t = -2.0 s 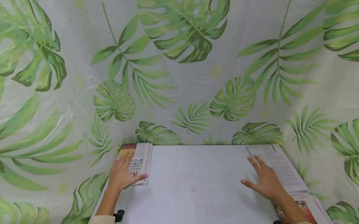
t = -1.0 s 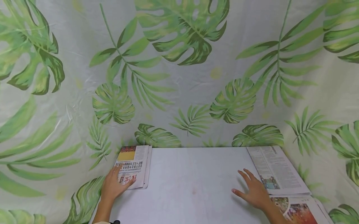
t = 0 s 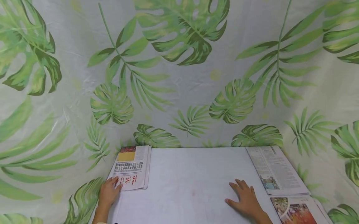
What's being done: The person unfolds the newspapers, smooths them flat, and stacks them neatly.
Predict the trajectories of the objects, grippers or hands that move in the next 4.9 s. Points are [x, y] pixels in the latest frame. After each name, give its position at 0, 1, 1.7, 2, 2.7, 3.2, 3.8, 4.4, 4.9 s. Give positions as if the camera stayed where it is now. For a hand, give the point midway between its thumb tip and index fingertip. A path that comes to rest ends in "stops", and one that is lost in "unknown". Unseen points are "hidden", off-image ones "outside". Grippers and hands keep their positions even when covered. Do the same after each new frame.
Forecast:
newspaper with red masthead: [131, 167] [141, 170] [150, 173] [156, 176] [175, 180] [184, 184] [194, 189] [199, 191] [199, 191]
left hand: [123, 179] [128, 184] [137, 187] [144, 189] [162, 193] [171, 197] [181, 203] [184, 205] [191, 204]
right hand: [229, 190] [229, 191] [229, 191] [229, 191] [224, 191] [219, 190] [217, 195] [220, 206] [220, 206]

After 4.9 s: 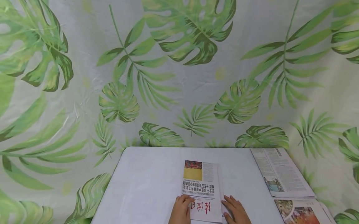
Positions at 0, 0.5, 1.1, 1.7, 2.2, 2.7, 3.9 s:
left hand: [194, 202] [215, 209] [221, 209] [221, 210] [220, 213] unknown

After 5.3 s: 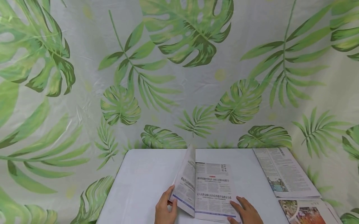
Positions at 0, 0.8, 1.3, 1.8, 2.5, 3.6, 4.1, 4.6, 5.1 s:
newspaper with red masthead: [202, 189] [199, 189] [198, 191] [199, 192] [198, 193] stops
left hand: [178, 191] [171, 195] [169, 199] [165, 204] [162, 206] [162, 209] [166, 207] [167, 211] [170, 206]
right hand: [230, 209] [233, 210] [235, 211] [235, 211] [237, 211] [237, 215] [237, 215] [237, 215] [238, 211]

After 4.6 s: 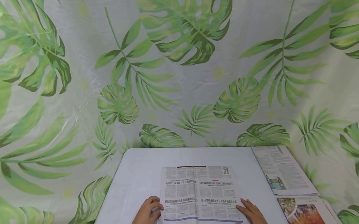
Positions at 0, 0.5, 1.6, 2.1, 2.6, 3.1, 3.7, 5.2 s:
left hand: [166, 210] [169, 205] [167, 198] [166, 197] [163, 195] [159, 192] [157, 187] [158, 180]
right hand: [236, 213] [237, 210] [242, 202] [236, 192] [240, 193] [242, 195] [241, 193] [234, 186]

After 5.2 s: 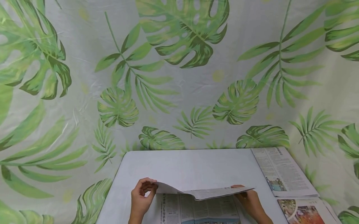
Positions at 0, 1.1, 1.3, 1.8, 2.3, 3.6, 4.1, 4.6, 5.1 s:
newspaper with red masthead: [199, 199] [196, 191] [197, 190] [196, 189] stops
left hand: [158, 183] [161, 181] [161, 181] [161, 183] [161, 182] [162, 182] [162, 183] [164, 189] [167, 193]
right hand: [234, 188] [233, 184] [232, 185] [233, 187] [234, 186] [236, 190] [235, 188] [236, 188] [237, 195]

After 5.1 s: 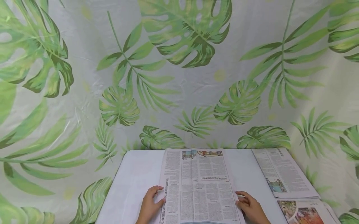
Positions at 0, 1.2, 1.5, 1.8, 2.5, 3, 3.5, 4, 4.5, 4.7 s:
left hand: [167, 192] [195, 201] [209, 208] [218, 211] [232, 209] [230, 205] [228, 207] stops
right hand: [237, 196] [239, 209] [238, 208] [238, 206] [234, 204] [229, 206] stops

